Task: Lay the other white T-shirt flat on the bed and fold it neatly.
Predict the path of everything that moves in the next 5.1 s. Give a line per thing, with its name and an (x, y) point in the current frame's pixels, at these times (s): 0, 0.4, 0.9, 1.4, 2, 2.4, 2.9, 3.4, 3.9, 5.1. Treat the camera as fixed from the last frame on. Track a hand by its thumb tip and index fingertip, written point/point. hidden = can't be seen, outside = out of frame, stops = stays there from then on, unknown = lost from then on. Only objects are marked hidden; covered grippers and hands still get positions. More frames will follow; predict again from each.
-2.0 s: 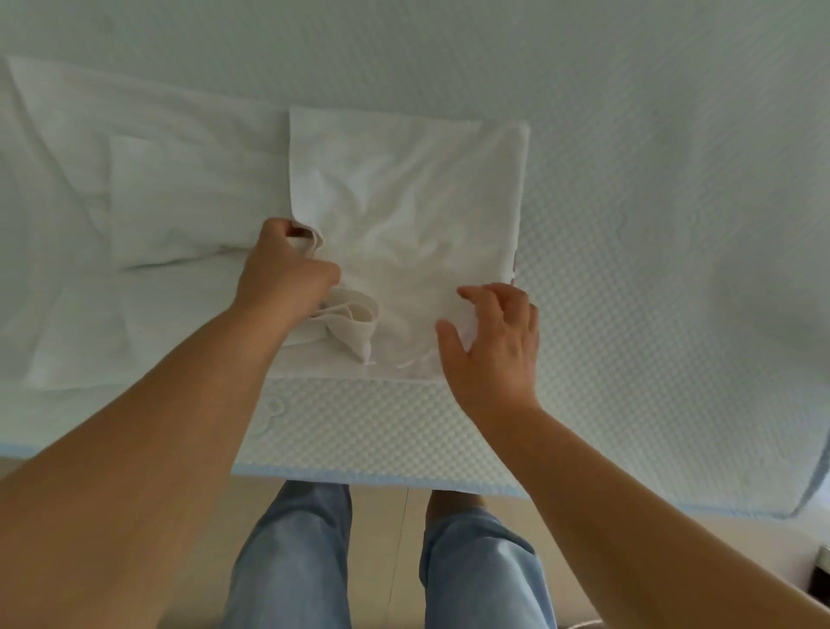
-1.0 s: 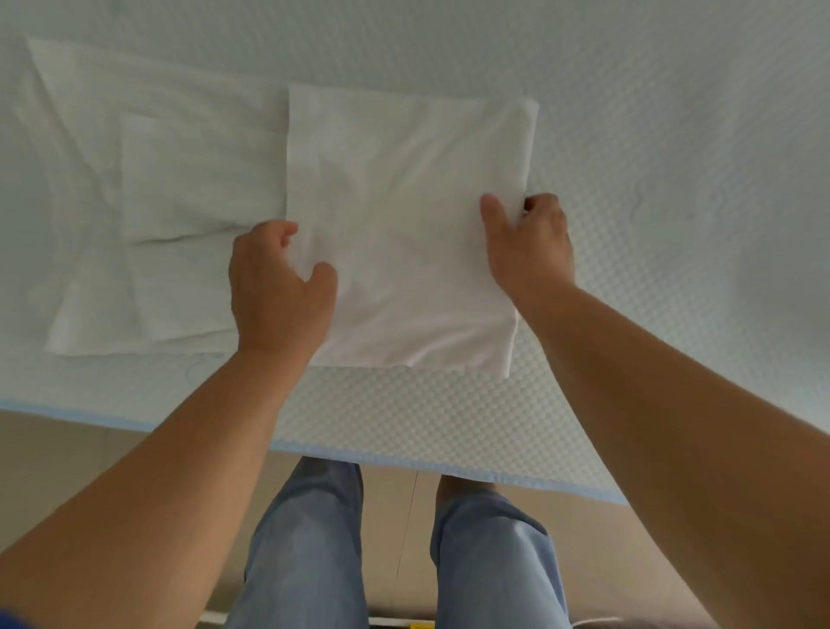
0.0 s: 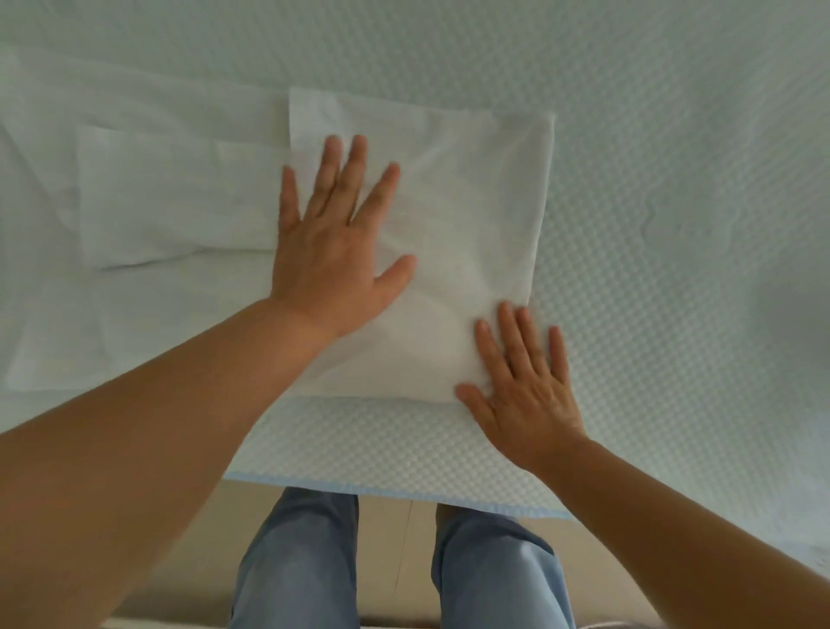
white T-shirt with colorful cartoon print: (279, 233) (279, 233) (271, 235) (248, 241) outside (45, 208) (68, 213) outside (212, 271) outside
left hand: (411, 253)/(386, 161) (401, 229)/(362, 133) (361, 313)/(340, 230) (345, 388)/(329, 257) outside outside (3, 344)/(3, 349) outside (66, 311)/(79, 328) outside
right hand: (461, 382)/(483, 319) (446, 193)/(492, 122) (490, 291)/(535, 272) (474, 308)/(485, 277) outside outside (83, 397)/(73, 303) outside (323, 213)/(328, 216) outside/(33, 155)

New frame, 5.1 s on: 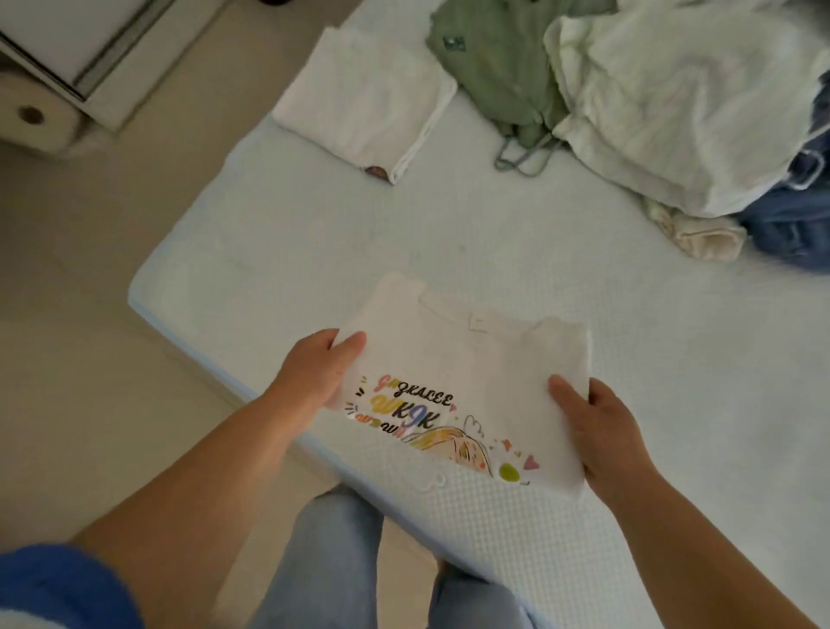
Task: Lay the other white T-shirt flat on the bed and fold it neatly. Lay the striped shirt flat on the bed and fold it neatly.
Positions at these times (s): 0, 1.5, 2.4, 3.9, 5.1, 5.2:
white T-shirt with colorful cartoon print: (464, 386) (363, 103) stops
white pinstriped shirt: (687, 104) (687, 104) (687, 104) (461, 297) (546, 345) (569, 381)
left hand: (363, 336)/(365, 353) (282, 107)/(278, 101) (463, 238)/(466, 214) (350, 277)/(373, 257) (210, 194)/(214, 189) (221, 160)/(274, 99)
right hand: (550, 377)/(546, 383) (391, 149)/(416, 155) (592, 170)/(627, 127) (346, 401)/(424, 353) unknown

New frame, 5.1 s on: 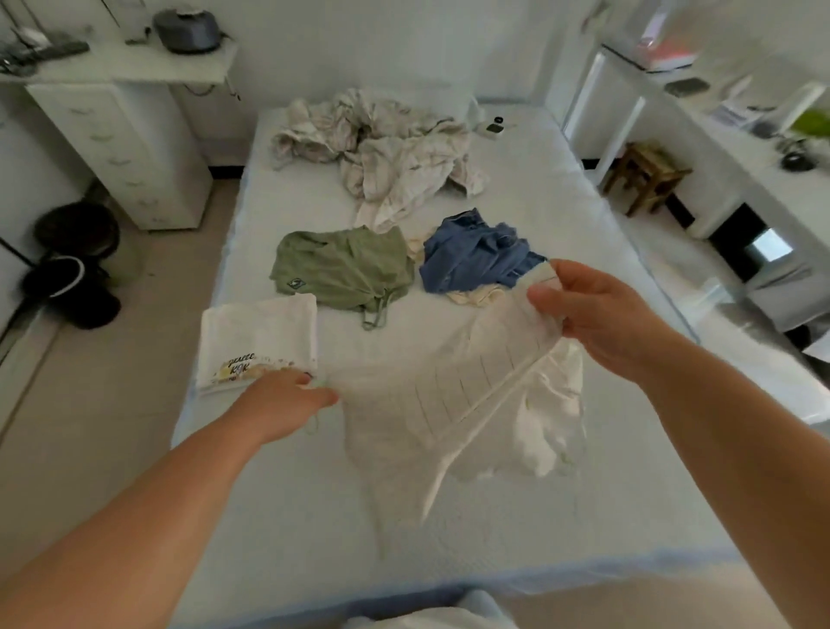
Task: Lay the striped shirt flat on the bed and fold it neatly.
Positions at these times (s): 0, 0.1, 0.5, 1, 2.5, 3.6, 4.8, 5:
white pinstriped shirt: (467, 396) (493, 404) (529, 437) (551, 429) (478, 388) (505, 372) (530, 381) (524, 382)
left hand: (339, 388)/(326, 392) (359, 365)/(344, 345) (617, 368)/(633, 350) (609, 379)/(593, 378) (432, 322)/(451, 329) (486, 351)/(479, 333) (447, 224)/(444, 239) (460, 235)/(450, 238)
right hand: (523, 293)/(508, 285) (512, 297)/(495, 297) (656, 314)/(642, 329) (829, 261)/outside (620, 290)/(622, 297) (742, 258)/(723, 253) (779, 276)/(770, 270) (770, 295)/(761, 296)

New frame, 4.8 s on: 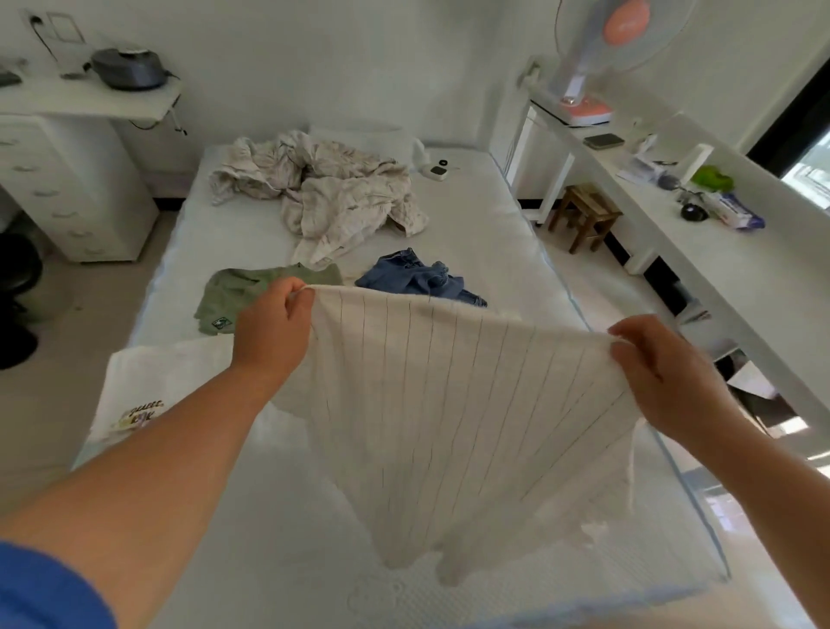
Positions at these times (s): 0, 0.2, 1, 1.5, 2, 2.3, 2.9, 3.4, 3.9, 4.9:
white pinstriped shirt: (460, 421) (456, 423) (681, 424) (555, 457) (418, 472) (400, 475) (369, 469) (357, 474) (350, 464) (376, 505)
left hand: (304, 283)/(306, 297) (315, 294)/(309, 297) (607, 384)/(569, 391) (410, 467)/(408, 472) (310, 537)/(313, 540) (313, 490)/(308, 522) (319, 479)/(300, 487) (262, 478)/(263, 472) (270, 523)/(269, 537) (289, 628)/outside
right hand: (611, 339)/(604, 333) (612, 355)/(611, 354) (798, 330)/(785, 309) (526, 322)/(509, 327) (371, 380)/(365, 380) (325, 419)/(342, 411) (315, 425)/(311, 426) (279, 416)/(279, 416) (297, 501)/(287, 486) outside

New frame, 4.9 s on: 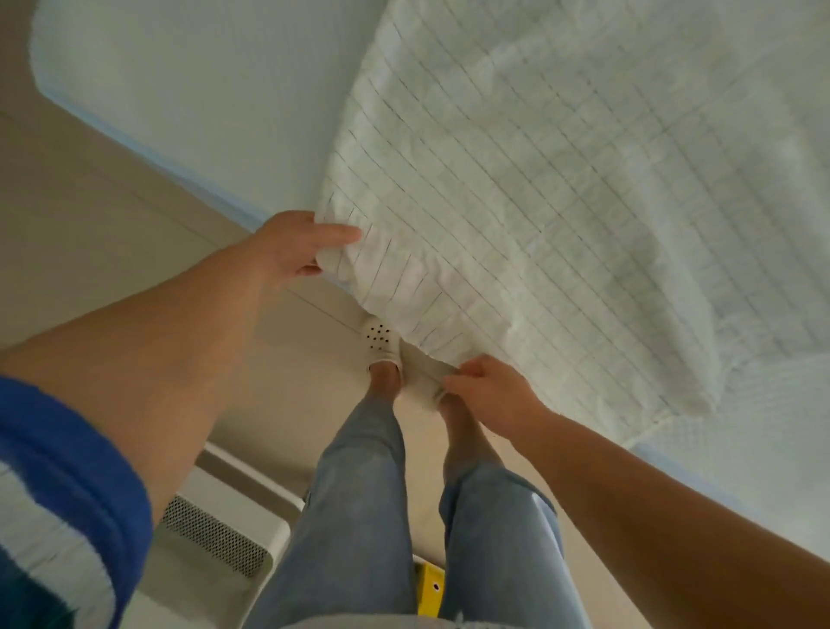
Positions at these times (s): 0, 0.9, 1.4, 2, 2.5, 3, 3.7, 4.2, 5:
white pinstriped shirt: (597, 169) (546, 214) (604, 176) (662, 191) (704, 164) (694, 135) (712, 114) (697, 105) (665, 104)
left hand: (363, 230)/(353, 232) (321, 248)/(309, 248) (446, 281)/(438, 269) (808, 9)/outside outside outside outside outside outside
right hand: (437, 374)/(446, 376) (443, 377)/(436, 390) (575, 424)/(575, 433) outside outside outside outside outside outside

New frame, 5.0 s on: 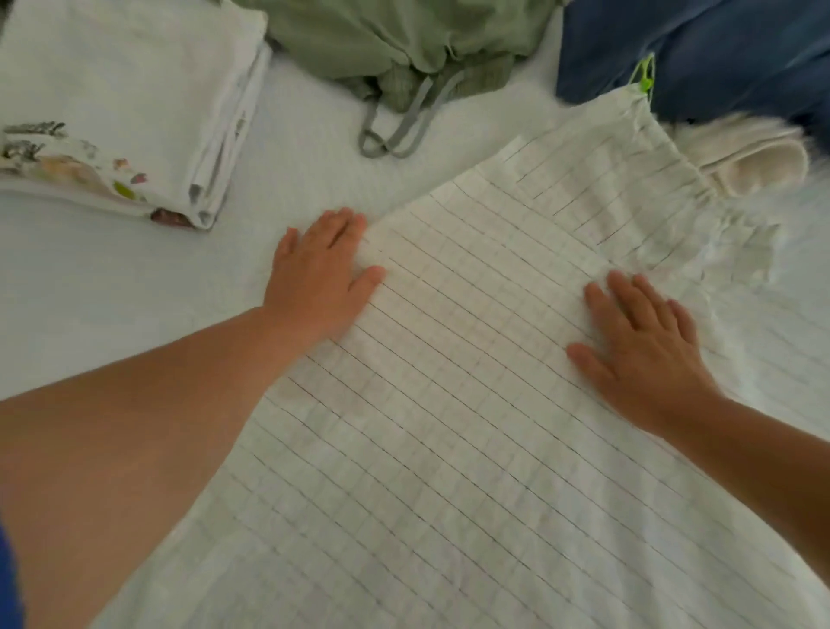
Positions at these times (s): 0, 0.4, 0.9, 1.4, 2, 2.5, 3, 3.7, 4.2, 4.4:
white pinstriped shirt: (519, 447) (497, 450) (489, 450) (508, 473) (511, 454) (489, 489) (502, 481) (567, 526) (554, 502) (542, 498)
left hand: (377, 262)/(360, 210) (341, 218)/(328, 222) (327, 244)/(306, 220) (328, 285)/(348, 275) (292, 304)/(278, 301) (395, 457)/(408, 383) (552, 520)/(572, 443) (626, 478)/(627, 399) (623, 476)/(611, 372) (654, 442)/(633, 347)
right hand: (570, 340)/(588, 277) (552, 333)/(576, 269) (490, 377)/(529, 317) (492, 493)/(531, 431) (491, 493)/(529, 430) (570, 575)/(629, 515) outside/(812, 628) outside/(817, 593) outside outside

